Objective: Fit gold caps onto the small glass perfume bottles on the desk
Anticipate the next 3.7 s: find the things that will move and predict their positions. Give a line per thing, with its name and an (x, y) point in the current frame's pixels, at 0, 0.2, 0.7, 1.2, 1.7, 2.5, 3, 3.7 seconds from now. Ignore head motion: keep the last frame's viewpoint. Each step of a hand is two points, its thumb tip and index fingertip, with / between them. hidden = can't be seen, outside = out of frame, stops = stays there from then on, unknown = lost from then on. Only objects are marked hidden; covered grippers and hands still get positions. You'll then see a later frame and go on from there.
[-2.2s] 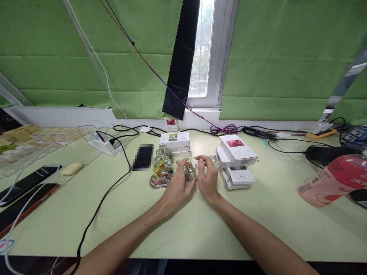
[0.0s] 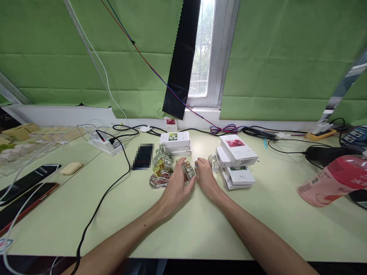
left hand: (194, 176)/(186, 158) (194, 176)/(186, 158) (194, 177)/(187, 158) (194, 177)/(190, 156) (194, 176)/(193, 158) stops

